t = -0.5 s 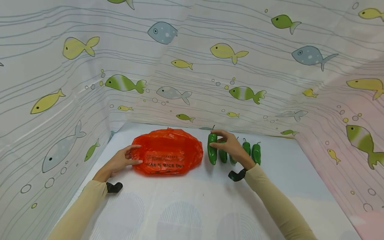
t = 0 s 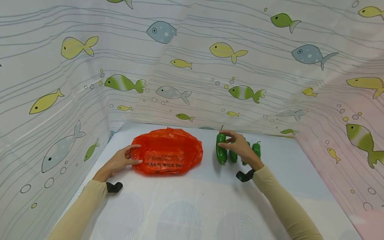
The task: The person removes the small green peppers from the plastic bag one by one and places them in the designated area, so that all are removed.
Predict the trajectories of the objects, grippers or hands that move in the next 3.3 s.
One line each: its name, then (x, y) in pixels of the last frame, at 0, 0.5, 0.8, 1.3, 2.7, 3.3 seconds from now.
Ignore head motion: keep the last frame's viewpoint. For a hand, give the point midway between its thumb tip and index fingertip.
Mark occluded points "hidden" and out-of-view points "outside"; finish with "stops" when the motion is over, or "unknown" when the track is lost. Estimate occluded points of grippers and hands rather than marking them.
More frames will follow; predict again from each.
small green pepper: (221, 149) (232, 150) (238, 150) (247, 151) (266, 154) (266, 154)
right hand: (216, 139) (228, 139) (234, 140) (245, 141) (263, 146) (264, 146)

